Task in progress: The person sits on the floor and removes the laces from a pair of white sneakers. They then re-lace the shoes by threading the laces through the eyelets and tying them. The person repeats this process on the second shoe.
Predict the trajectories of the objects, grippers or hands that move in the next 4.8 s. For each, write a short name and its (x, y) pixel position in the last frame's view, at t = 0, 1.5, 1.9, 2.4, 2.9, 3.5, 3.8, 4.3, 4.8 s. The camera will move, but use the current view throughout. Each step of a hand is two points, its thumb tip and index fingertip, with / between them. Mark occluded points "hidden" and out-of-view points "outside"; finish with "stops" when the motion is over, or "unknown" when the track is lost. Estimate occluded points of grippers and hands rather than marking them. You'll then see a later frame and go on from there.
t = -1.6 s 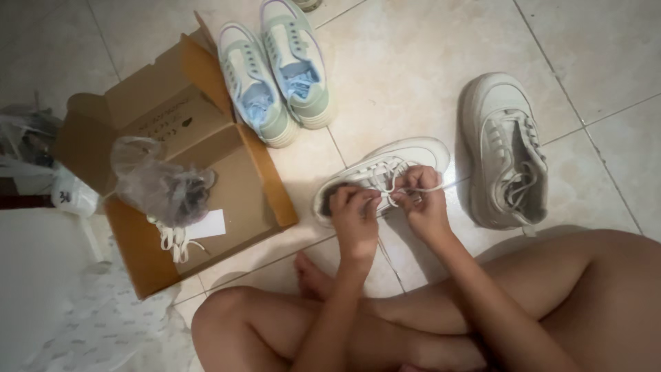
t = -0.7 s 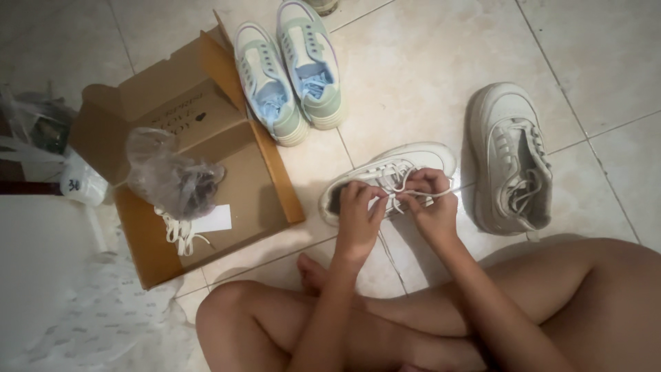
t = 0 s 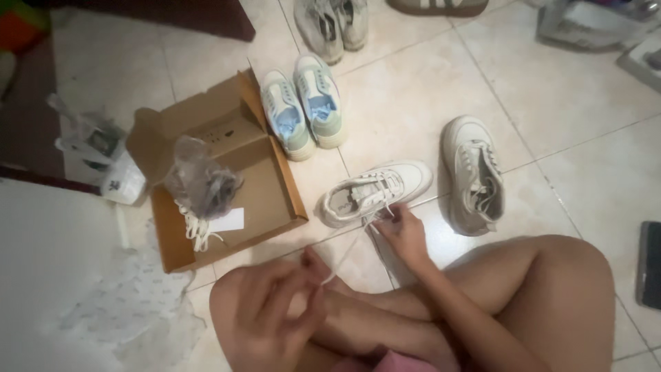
white sneaker: (377, 192) (399, 216) stops
white shoelace: (372, 215) (380, 194) (387, 187) (385, 194) (382, 196) stops
left hand: (322, 297)/(315, 288) (373, 215)/(373, 215) (393, 212)/(384, 213) (386, 212)/(379, 209) (386, 215)/(380, 213) (381, 214)/(380, 209) (382, 214)/(380, 209) (384, 214)/(384, 209) (379, 215)/(385, 206)
right hand: (377, 223)/(390, 211) (379, 159)/(369, 169) (383, 184)/(379, 180) (398, 202)/(390, 196) (389, 202)/(377, 196) stops

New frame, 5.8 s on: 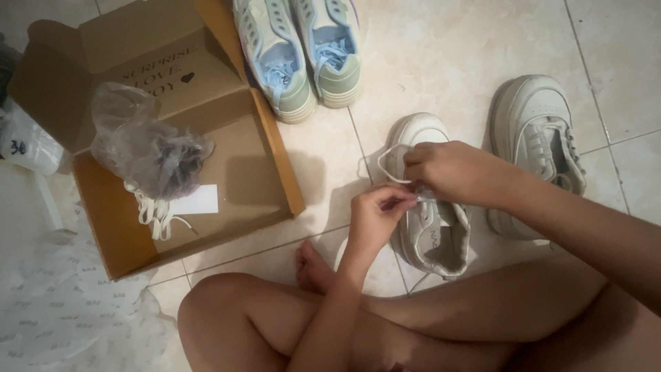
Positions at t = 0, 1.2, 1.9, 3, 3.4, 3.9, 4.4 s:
white shoelace: (409, 182) (418, 172) (461, 218) (488, 226) (485, 212) (472, 188) (495, 204)
left hand: (412, 201)/(410, 196) (425, 200)/(418, 200) outside (543, 164)/(543, 154) (514, 71)/(512, 41) (564, 7)/outside outside
right hand: (423, 193)/(411, 186) (429, 184)/(394, 151) (457, 216)/(474, 187) outside/(636, 185) (637, 89)/(623, 65) outside (636, 91)/(606, 89)

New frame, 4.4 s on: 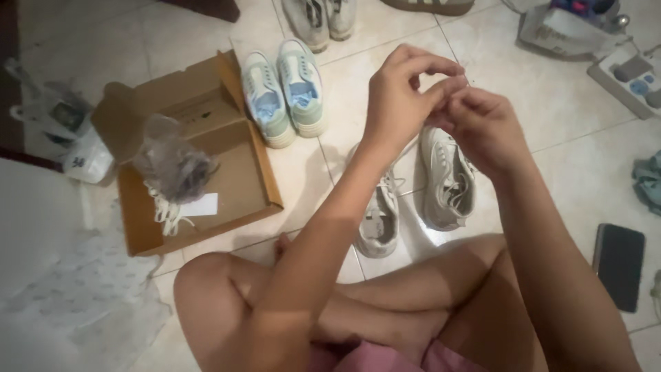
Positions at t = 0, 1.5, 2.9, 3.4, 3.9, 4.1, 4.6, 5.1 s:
white shoelace: (390, 181) (381, 186) (382, 186) (382, 186) (380, 186) (379, 185) (378, 187) (383, 183)
left hand: (457, 83)/(450, 65) (392, 211)/(386, 204) (392, 212)/(389, 204) (392, 213)/(386, 210) (392, 210)/(384, 203) (392, 210)/(383, 203) (392, 215)/(389, 212) (406, 271)/(394, 264)
right hand: (451, 106)/(438, 107) (400, 196)/(394, 190) (399, 196)/(394, 191) (402, 197)/(395, 192) (398, 199)/(388, 193) (395, 200)/(384, 188) (394, 201)/(380, 178) (410, 180)/(399, 163)

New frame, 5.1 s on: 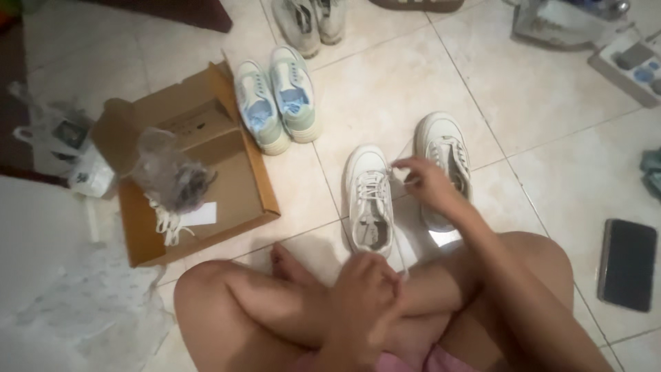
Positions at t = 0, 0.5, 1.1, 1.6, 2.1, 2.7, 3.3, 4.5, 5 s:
white sneaker: (370, 202) (370, 202) (370, 202) (375, 211) (376, 213) (376, 216) (378, 215) (374, 213) (365, 207)
white shoelace: (378, 190) (375, 203) (365, 214) (358, 197) (366, 197) (369, 209) (368, 209) (363, 209) (362, 202)
left hand: (401, 283)/(389, 276) (407, 330)/(395, 321) (448, 359)/(437, 346) (362, 219)/(350, 212) (358, 215)/(353, 214) (354, 217)/(354, 211) (359, 218)/(357, 213) stops
right hand: (408, 184)/(395, 167) (411, 173)/(407, 166) (438, 191)/(443, 202) (392, 152)/(384, 161) (389, 157)/(387, 152) (367, 203)/(369, 201) (360, 204)/(365, 201) (364, 212)/(366, 206) (369, 210)/(369, 207)

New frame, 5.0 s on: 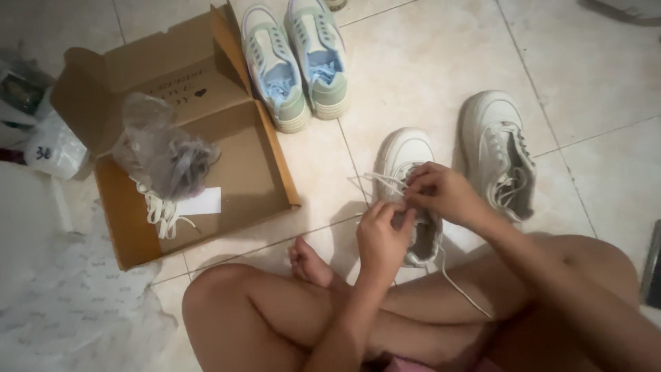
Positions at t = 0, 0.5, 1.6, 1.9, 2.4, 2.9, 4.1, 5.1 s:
white sneaker: (410, 195) (411, 180) (410, 199) stops
white shoelace: (405, 189) (399, 173) (427, 200) (425, 193) (427, 176) (426, 187) (421, 188) (413, 204)
left hand: (411, 209)/(403, 208) (402, 203)/(402, 200) (401, 156)/(407, 167) (411, 117)/(418, 109) (450, 92)/(449, 83) (455, 99)/(453, 88) (429, 118)/(426, 117) (283, 205)/(276, 200)
right hand: (410, 197)/(409, 193) (404, 184)/(409, 182) (532, 207)/(510, 192) (500, 140)/(482, 125) (472, 99)/(465, 94) (457, 127)/(461, 103) (467, 147)/(463, 136) (567, 208)/(566, 201)

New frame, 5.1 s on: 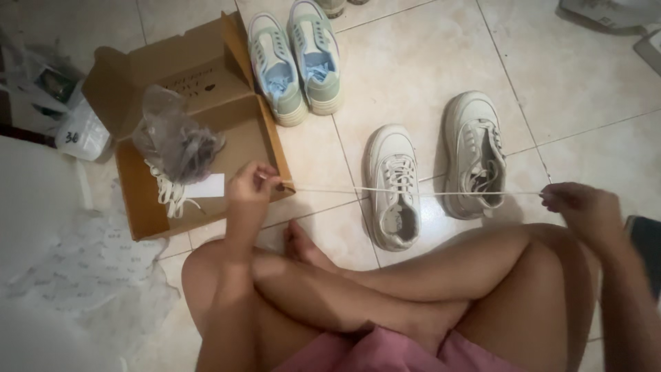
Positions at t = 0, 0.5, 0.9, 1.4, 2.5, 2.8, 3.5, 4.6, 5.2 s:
white sneaker: (393, 187) (393, 187) (393, 187) (393, 187) (393, 187) (393, 187) (402, 175) (396, 163) (396, 163)
white shoelace: (400, 186) (407, 170) (411, 180) (409, 177) (407, 174) (410, 173) (410, 176) (396, 188) (404, 171)
left hand: (278, 178)/(272, 174) (404, 188)/(401, 173) (401, 190)/(398, 185) (353, 172)/(350, 187) (375, 192)/(363, 174) (402, 201)/(401, 192) (412, 205)/(412, 196) (382, 207)/(382, 193) (392, 186)/(390, 186)
right hand: (550, 198)/(550, 192) (421, 188)/(413, 174) (443, 194)/(431, 190) (619, 159)/(601, 177) (447, 190)/(441, 174) (439, 198)/(438, 191) (442, 206)/(437, 197) (386, 155)/(379, 150) (427, 175)/(417, 188)

